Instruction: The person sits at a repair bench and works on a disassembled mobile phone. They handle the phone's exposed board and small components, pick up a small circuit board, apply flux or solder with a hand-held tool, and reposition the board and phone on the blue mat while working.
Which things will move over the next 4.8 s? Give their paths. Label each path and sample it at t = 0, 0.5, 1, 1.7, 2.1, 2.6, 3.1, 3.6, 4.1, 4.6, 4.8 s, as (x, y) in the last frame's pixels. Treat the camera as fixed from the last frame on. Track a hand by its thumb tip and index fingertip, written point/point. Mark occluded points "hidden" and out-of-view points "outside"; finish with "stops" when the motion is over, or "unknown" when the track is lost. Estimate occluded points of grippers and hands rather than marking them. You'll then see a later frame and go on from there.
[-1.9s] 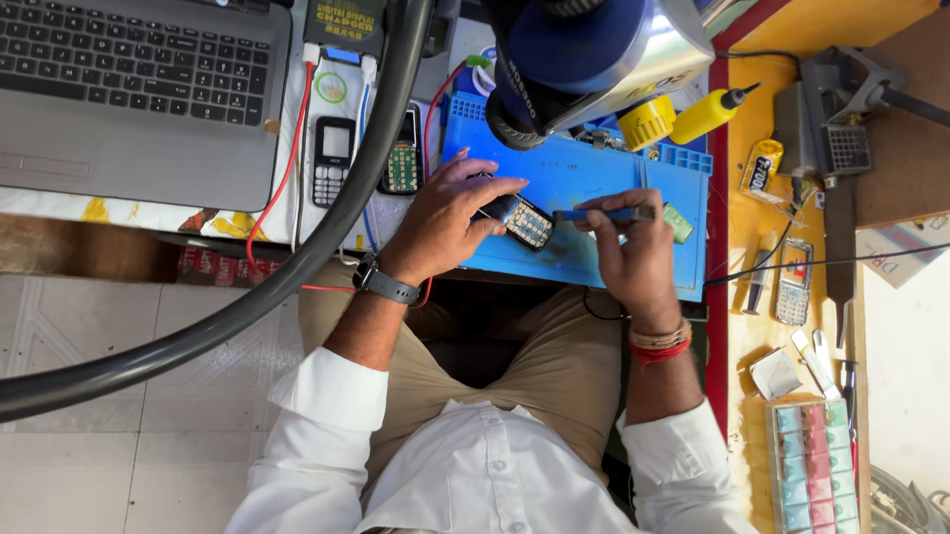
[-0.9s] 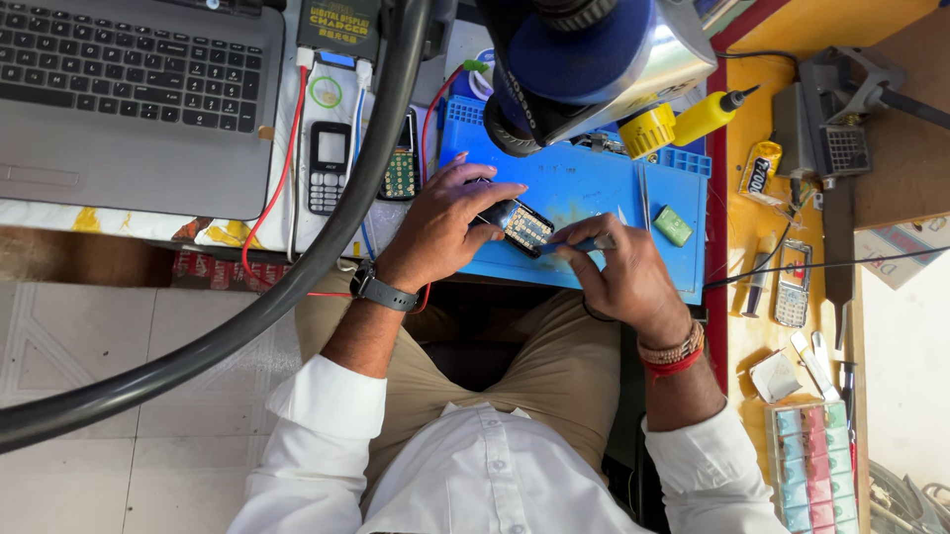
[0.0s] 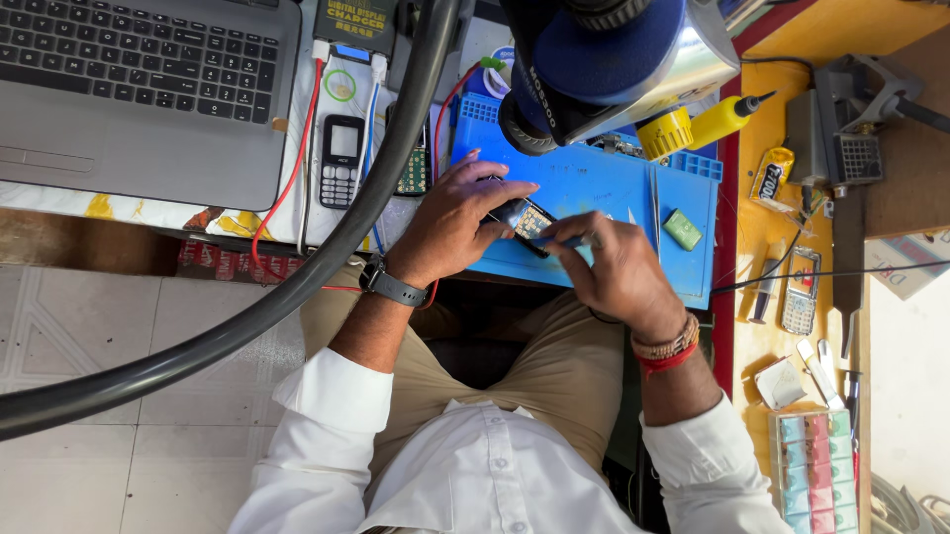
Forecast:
blue-handled cleaning brush: (568, 240) (564, 222) (575, 204) (793, 306) (771, 327) (793, 324) (758, 302) (749, 323) (785, 362) (698, 390) (721, 389)
small white keypad dome sheet: hidden hidden hidden (632, 243) (632, 243) (642, 251) (649, 274) (632, 291) (612, 300) (586, 296) (584, 291)
left hand: (509, 234)/(532, 188) (507, 231)/(528, 175) (508, 232)/(530, 175) (568, 249)/(583, 189) (670, 249)/(684, 237) (676, 259)/(710, 235) (708, 300)/(704, 259) (679, 314)/(674, 319) (651, 314)/(647, 316) (609, 298)/(602, 306) (608, 295)/(603, 301)
right hand: (563, 236)/(576, 220) (551, 226)/(563, 209) (558, 215)/(569, 197) (786, 293)/(794, 298) (765, 312)/(764, 318) (772, 308)/(765, 304) (711, 290)/(716, 286) (705, 313)/(702, 309) (821, 342)/(761, 342) (696, 381)/(700, 376) (720, 385)/(721, 376)

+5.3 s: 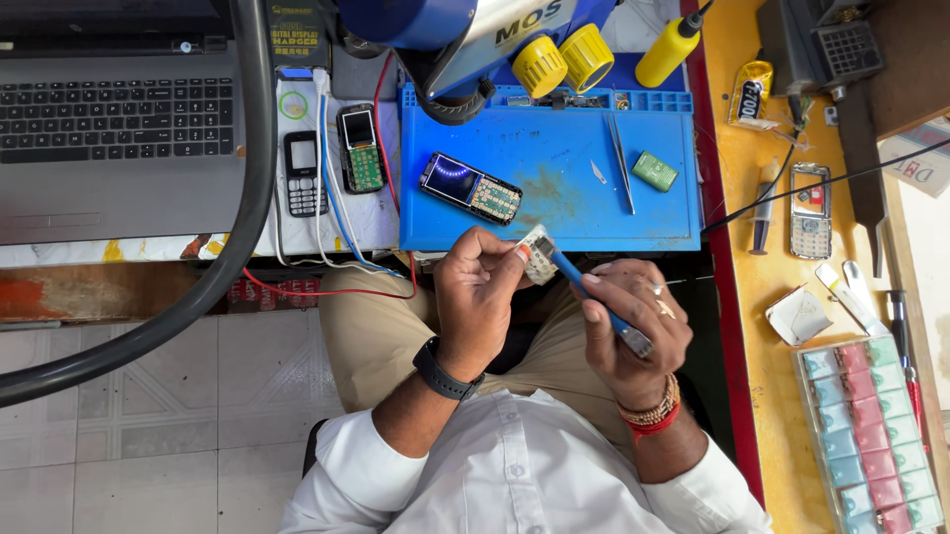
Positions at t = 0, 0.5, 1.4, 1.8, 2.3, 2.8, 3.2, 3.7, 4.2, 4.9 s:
blue-handled cleaning brush: (591, 295) (596, 319) (620, 282) (642, 256) (607, 254) (625, 200) (570, 151) stops
small white keypad dome sheet: (536, 255) (529, 249) (567, 279) (544, 265) (546, 281) (510, 278) (461, 300) (459, 289) (486, 283) (515, 304)
yellow T-7000 glue tube: (750, 93) (750, 93) (750, 93) (750, 93) (750, 93) (750, 93) (750, 93) (750, 93) (775, 133) (544, 291)
left hand: (520, 247)/(515, 256) (506, 243)/(500, 252) (542, 282)/(546, 261) (524, 274)/(531, 262) (527, 279)/(537, 260) (478, 281)/(486, 278) (446, 289)/(450, 288) (461, 289)/(460, 283) (487, 304)/(504, 292) (512, 345)/(527, 345)
right hand: (592, 290)/(597, 285) (583, 303)/(582, 303) (578, 277)/(577, 277) (629, 242)/(611, 238) (594, 237)/(587, 239) (587, 178)/(599, 190) (599, 118)/(610, 97) (776, 97)/(786, 71) (812, 165)/(817, 170) (516, 374)/(525, 357)

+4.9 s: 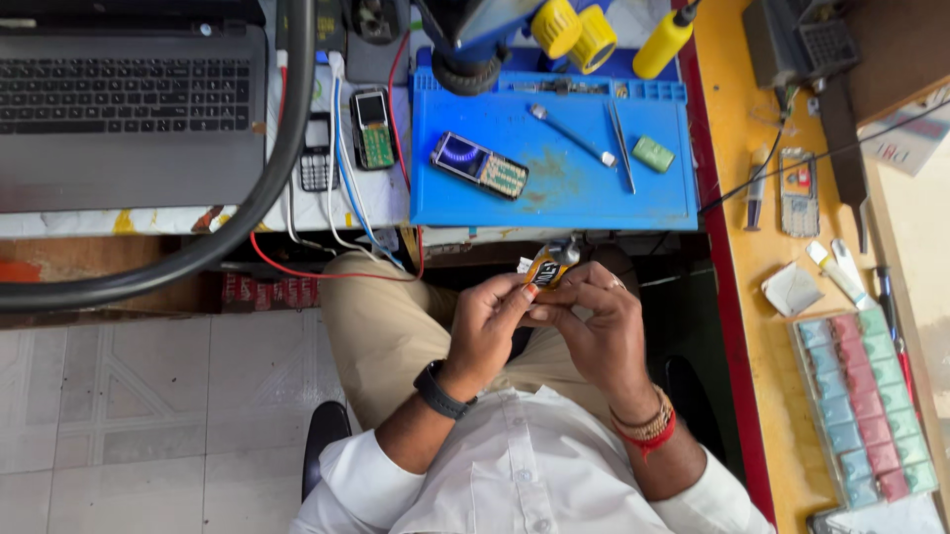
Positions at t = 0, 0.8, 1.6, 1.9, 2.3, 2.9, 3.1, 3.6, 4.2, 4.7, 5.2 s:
small white keypad dome sheet: (525, 267) hidden hidden hidden hidden hidden hidden hidden (521, 345) (516, 337) (513, 344)
yellow T-7000 glue tube: (549, 267) (544, 329) (519, 297) (528, 300) (521, 296) (541, 312) (536, 308) (530, 311) (543, 333) (546, 301) (533, 311)
left hand: (529, 287)/(542, 291) (524, 384)/(512, 403) (507, 345)/(515, 366) (531, 369)/(539, 371) (515, 368)/(524, 378) (512, 394)/(519, 404) (515, 385)/(514, 401) (524, 383)/(538, 379) (536, 372)/(542, 357) (536, 373)/(535, 348) (527, 363)/(521, 372)
right hand: (534, 313)/(543, 293) (526, 396)/(530, 379) (520, 390)/(530, 373) (534, 365)/(545, 354) (535, 385)/(530, 386) (531, 385)/(550, 355) (528, 381)/(548, 362) (539, 389)/(544, 388) (565, 369)/(592, 350) (560, 358)/(556, 354) (540, 367)/(538, 358)

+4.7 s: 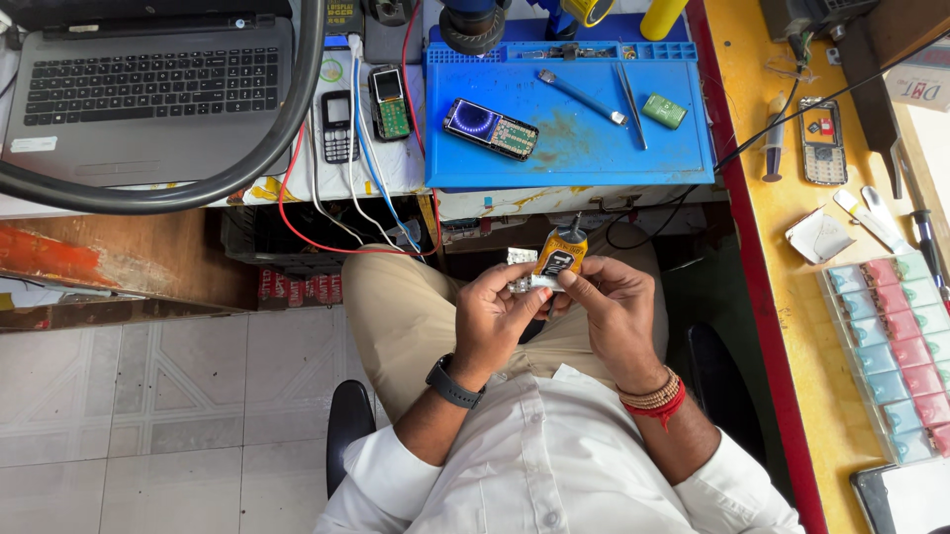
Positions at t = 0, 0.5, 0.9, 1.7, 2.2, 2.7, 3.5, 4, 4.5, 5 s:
small white keypad dome sheet: (521, 258) (519, 270) (521, 270) (525, 270) (507, 261) (508, 259) (502, 267) (507, 279) (471, 271) (267, 285)
yellow T-7000 glue tube: (560, 257) (548, 269) (532, 259) (555, 270) (612, 259) (573, 281) (562, 297) (561, 298) (573, 286) (579, 264)
left hand: (541, 292)/(540, 269) (534, 288)/(529, 298) (521, 278)/(516, 290) (543, 298)/(545, 299) (529, 279)/(525, 264) (522, 281)/(522, 271) (511, 289)/(509, 283) (513, 299)/(509, 296) (471, 295)/(468, 294) (304, 299)/(286, 286)
right hand: (565, 276)/(561, 273) (546, 291)/(544, 283) (546, 292)/(558, 259) (565, 292)/(571, 269) (625, 266)/(611, 255) (580, 289)/(575, 270) (576, 289)/(568, 287) (575, 291)/(568, 288) (582, 291)/(576, 275) (597, 265)/(584, 255)

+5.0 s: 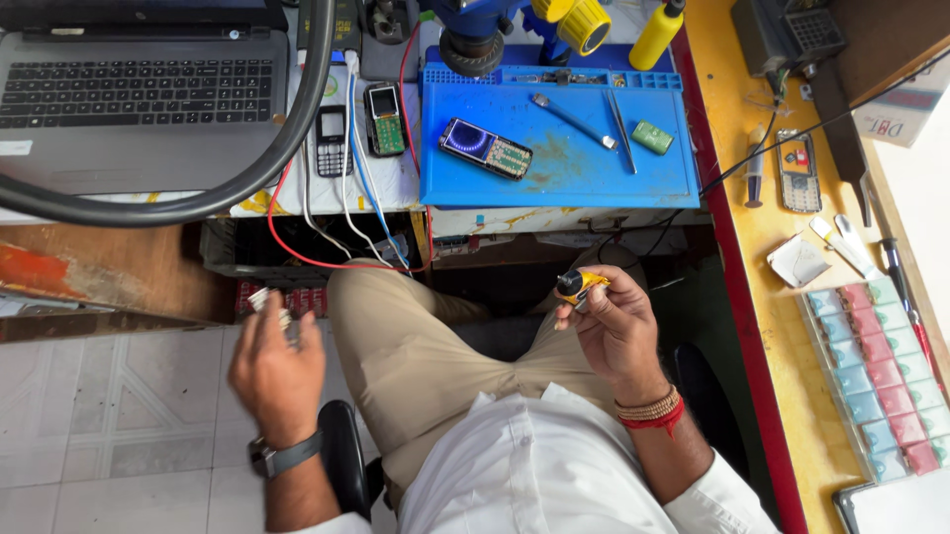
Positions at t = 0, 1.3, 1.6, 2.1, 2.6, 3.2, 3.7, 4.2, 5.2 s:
small white keypad dome sheet: (263, 301) hidden hidden (485, 143) hidden hidden hidden (550, 241) (509, 225)
yellow T-7000 glue tube: (580, 285) (575, 148) (573, 151) (566, 156) (540, 212) (554, 246) (550, 240) (578, 243) (592, 233)
left hand: (301, 316)/(282, 302) (447, 149)/(439, 148) (448, 145)/(441, 144) (481, 170)/(495, 137) (545, 232)/(540, 234) (543, 264)/(552, 275) (541, 256)/(552, 270) (579, 273)/(583, 252) (540, 243)/(532, 229)
right hand: (598, 286)/(585, 277) (586, 146)/(574, 144) (583, 148)/(573, 146) (579, 156)/(571, 145) (560, 210)/(540, 206) (568, 276)/(580, 255) (568, 267)/(561, 255) (581, 260)/(589, 252) (606, 235)/(583, 227)

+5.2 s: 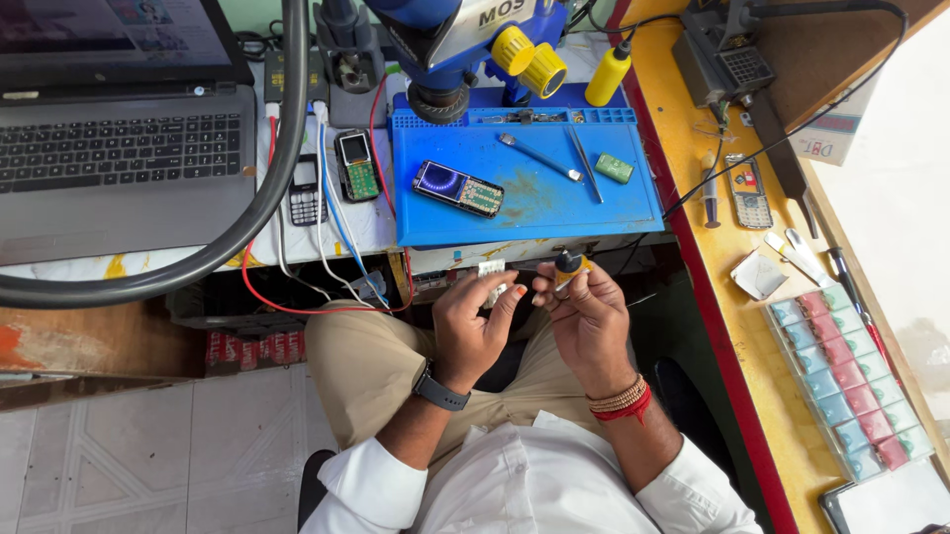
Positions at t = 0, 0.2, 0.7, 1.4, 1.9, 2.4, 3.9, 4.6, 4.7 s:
small white keypad dome sheet: (491, 270) (491, 261) (494, 269) (504, 269) (506, 269) (507, 268) (515, 280) stops
yellow T-7000 glue tube: (570, 270) (534, 280) (527, 286) (535, 288) (537, 286) (539, 287) stops
left hand: (522, 286)/(514, 273) (521, 292)/(511, 262) (520, 298)/(514, 269) (529, 298)/(523, 268) (531, 296)/(526, 266) stops
right hand: (583, 272)/(561, 265) (545, 284)/(529, 279) (540, 287)/(521, 278) (540, 294)/(528, 282) stops

